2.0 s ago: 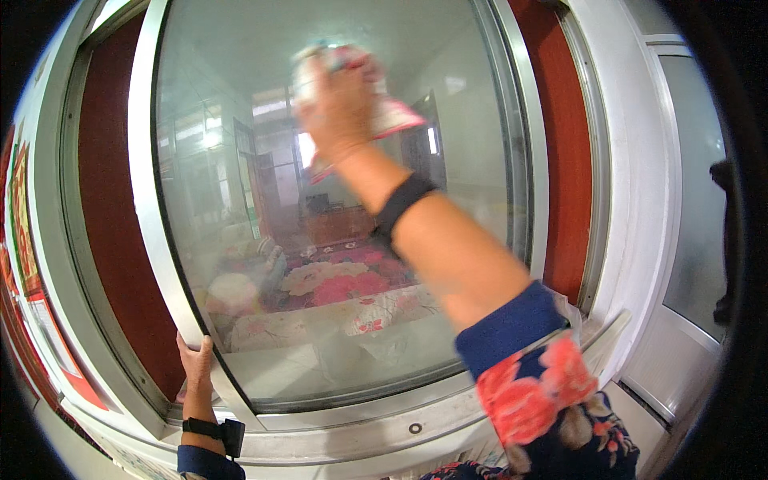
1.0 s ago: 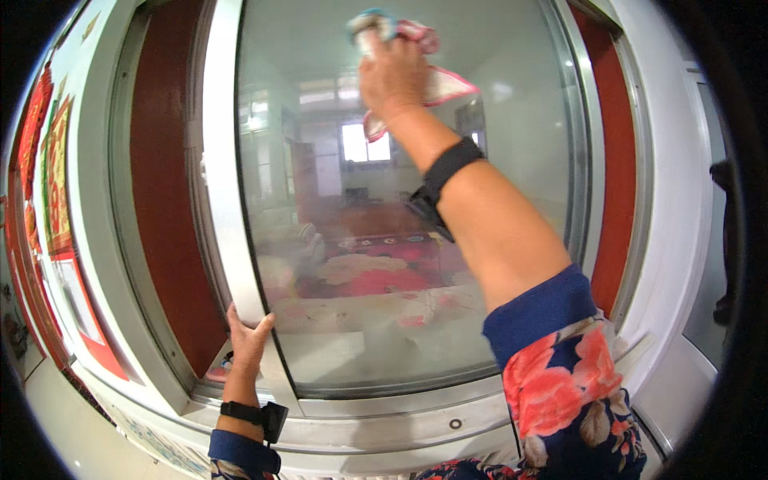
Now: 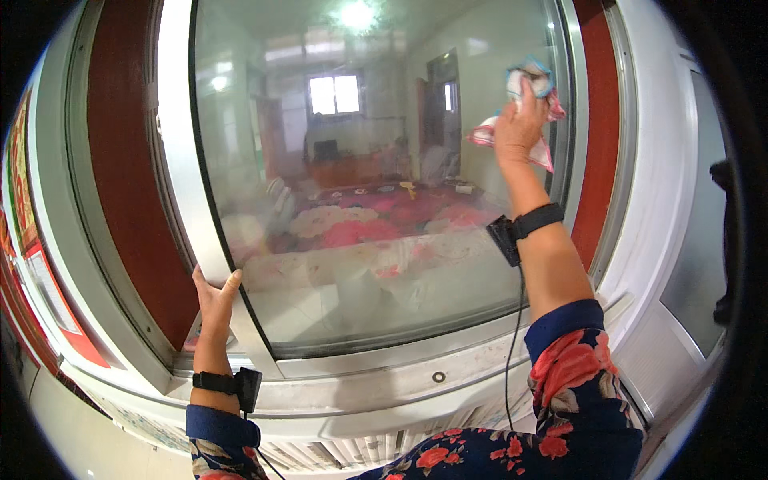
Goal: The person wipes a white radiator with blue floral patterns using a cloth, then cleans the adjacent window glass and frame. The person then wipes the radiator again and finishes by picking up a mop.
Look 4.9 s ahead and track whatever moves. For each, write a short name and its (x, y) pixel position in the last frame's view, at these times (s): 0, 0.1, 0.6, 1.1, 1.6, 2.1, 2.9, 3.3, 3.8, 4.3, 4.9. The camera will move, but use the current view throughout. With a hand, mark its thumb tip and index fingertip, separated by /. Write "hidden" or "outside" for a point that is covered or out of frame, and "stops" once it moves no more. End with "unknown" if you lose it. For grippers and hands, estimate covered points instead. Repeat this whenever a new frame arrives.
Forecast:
white cloth with pink and blue trim: (528, 102) (452, 84) (278, 223) (559, 203) (362, 307) (529, 274) (351, 323) (485, 292) (438, 181) (294, 293) (246, 82)
left hand: (241, 271)/(203, 262) (240, 271)/(204, 262) (235, 270)/(201, 260) (226, 271)/(196, 262) (201, 270)/(182, 264) (201, 268)/(179, 262) (229, 264)/(202, 256) (232, 266)/(203, 261) (245, 272)/(209, 259) (247, 274)/(214, 257) (249, 276)/(219, 257)
right hand: (513, 99)/(524, 73) (432, 109)/(427, 74) (282, 263)/(262, 245) (543, 208)/(562, 189) (358, 336)/(347, 321) (514, 288)/(522, 270) (338, 349)/(340, 331) (480, 300)/(490, 286) (426, 204)/(431, 164) (279, 325)/(271, 313) (244, 102)/(224, 84)

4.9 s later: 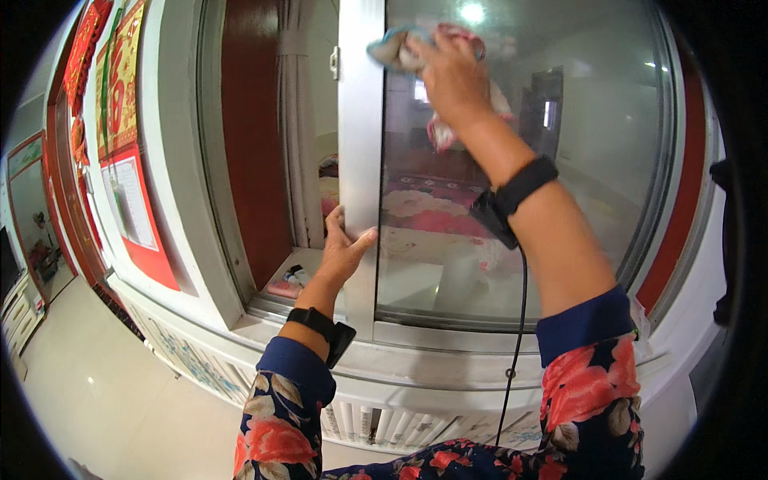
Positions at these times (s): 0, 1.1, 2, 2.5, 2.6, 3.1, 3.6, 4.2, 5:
white cloth with pink and blue trim: (430, 54) (387, 293) (567, 313) (543, 311) (549, 310) (551, 311) (546, 308) (547, 310) (554, 308)
left hand: (377, 233)/(344, 208) (299, 377)/(287, 349) (312, 470)/(306, 460) (331, 466)/(324, 455) (330, 465)/(322, 454) (309, 473)/(303, 463) (326, 466)/(320, 457) (332, 468)/(327, 461) (324, 464)/(318, 457)
right hand: (424, 72)/(407, 49) (366, 320)/(368, 314) (547, 323)/(547, 317) (528, 315)/(534, 314) (536, 312)/(542, 314) stops

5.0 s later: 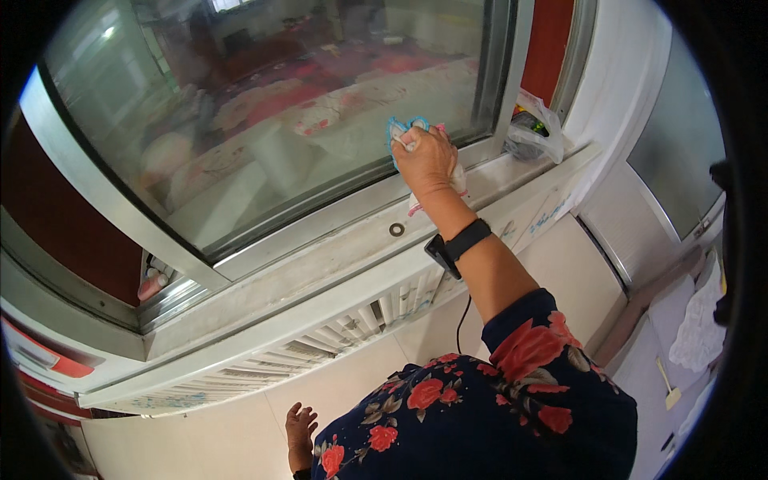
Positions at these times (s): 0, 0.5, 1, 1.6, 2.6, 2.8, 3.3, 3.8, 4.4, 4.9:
white cloth with pink and blue trim: (412, 134) (388, 145) (379, 152) (480, 147) (460, 167) (418, 188) (397, 185) (413, 164) (418, 162) (302, 159)
left hand: (307, 410)/(300, 404) (315, 414)/(308, 408) (306, 415)/(298, 406) (311, 420)/(304, 415) (320, 396)/(312, 390) (322, 397)/(314, 392) (317, 427)/(312, 424) (315, 422)/(309, 418) (315, 420)/(308, 416) (306, 416)/(301, 412)
right hand: (392, 146)/(400, 145) (370, 160)/(377, 156) (358, 165)/(367, 161) (475, 126)/(481, 131) (456, 149)/(464, 146) (412, 163)/(419, 162) (389, 151)/(401, 151) (389, 150)/(401, 145) (389, 146)/(398, 141) (295, 199)/(289, 196)

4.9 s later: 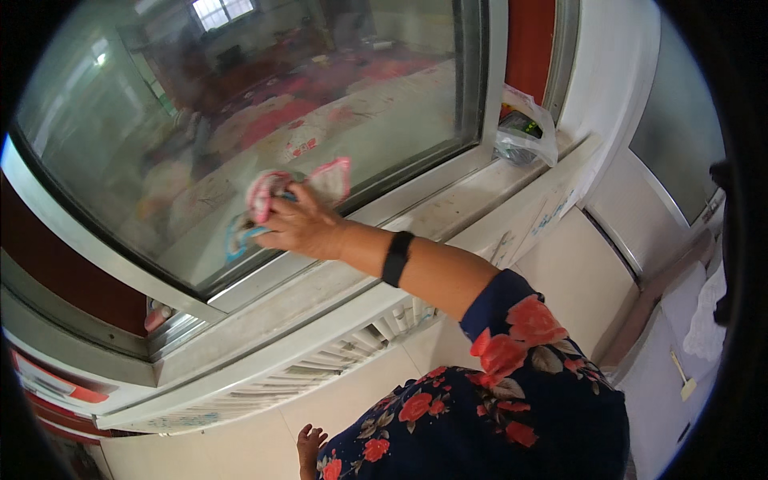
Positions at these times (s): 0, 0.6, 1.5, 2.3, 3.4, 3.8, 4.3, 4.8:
white cloth with pink and blue trim: (276, 196) (444, 78) (331, 78) (412, 246) (246, 371) (401, 298) (348, 315) (197, 384)
left hand: (315, 431)/(310, 427) (326, 448)/(321, 445) (327, 447)/(322, 444) (326, 438)/(317, 433) (331, 475)/(325, 472) (347, 451)/(339, 447) (381, 446)/(375, 445) outside
right hand: (273, 236)/(267, 234) (429, 75)/(452, 55) (301, 125)/(290, 89) (415, 272)/(400, 246) (270, 402)/(258, 403) (409, 333)/(404, 334) (363, 353)/(358, 354) (214, 408)/(208, 410)

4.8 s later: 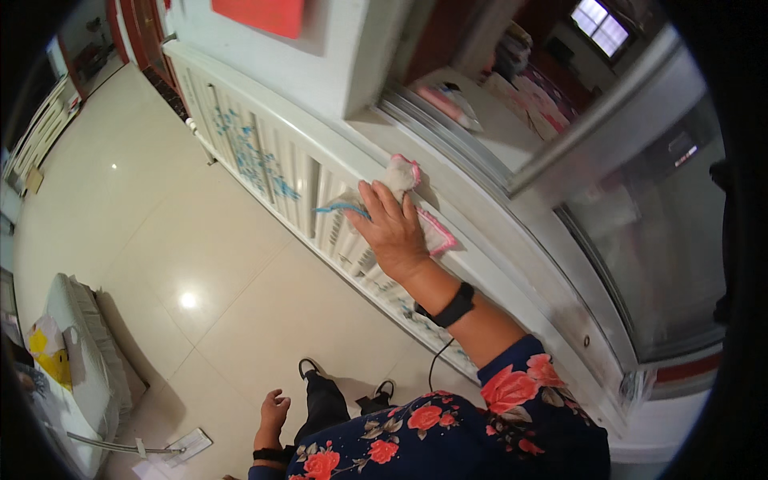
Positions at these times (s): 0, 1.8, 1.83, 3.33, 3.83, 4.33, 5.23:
white cloth with pink and blue trim: (396, 190) (307, 127) (297, 121) (561, 373) (473, 334) (484, 337) (454, 343)
left hand: (288, 399)/(280, 392) (256, 336)/(250, 328) (250, 334)/(244, 326) (420, 188)/(429, 152) (427, 203)/(438, 164) (419, 195)/(435, 164) (409, 166)/(421, 143)
right hand: (366, 223)/(357, 214) (294, 157)/(275, 142) (278, 145)/(263, 133) (549, 372)/(567, 382) (469, 323)/(484, 339) (482, 332)/(499, 351) (450, 337)/(460, 347)

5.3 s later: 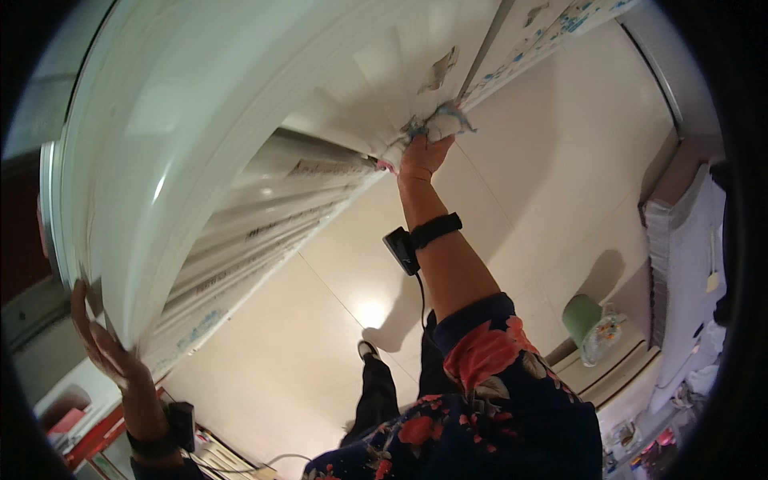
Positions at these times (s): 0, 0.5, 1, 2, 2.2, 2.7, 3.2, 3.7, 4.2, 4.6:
white cloth with pink and blue trim: (432, 127) (415, 148) outside (446, 123) (395, 165) (345, 187) (239, 217) (293, 208) (259, 215) (337, 205)
left hand: (90, 329)/(77, 286) (88, 329)/(77, 288) (103, 314)/(88, 275) (79, 330)/(72, 298) (85, 323)/(77, 287) (102, 315)/(91, 274) (106, 299)/(96, 267) (105, 291)/(84, 258) (148, 364)/(111, 335) (138, 357)/(109, 342)
right hand: (420, 134)/(442, 124) (411, 146)/(428, 134) (538, 3)/outside (430, 136)/(446, 121) (380, 179)/(394, 164) (333, 193)/(351, 169) (220, 254)/(258, 184) (275, 221)/(296, 197) (243, 233)/(268, 202) (328, 205)/(346, 192)

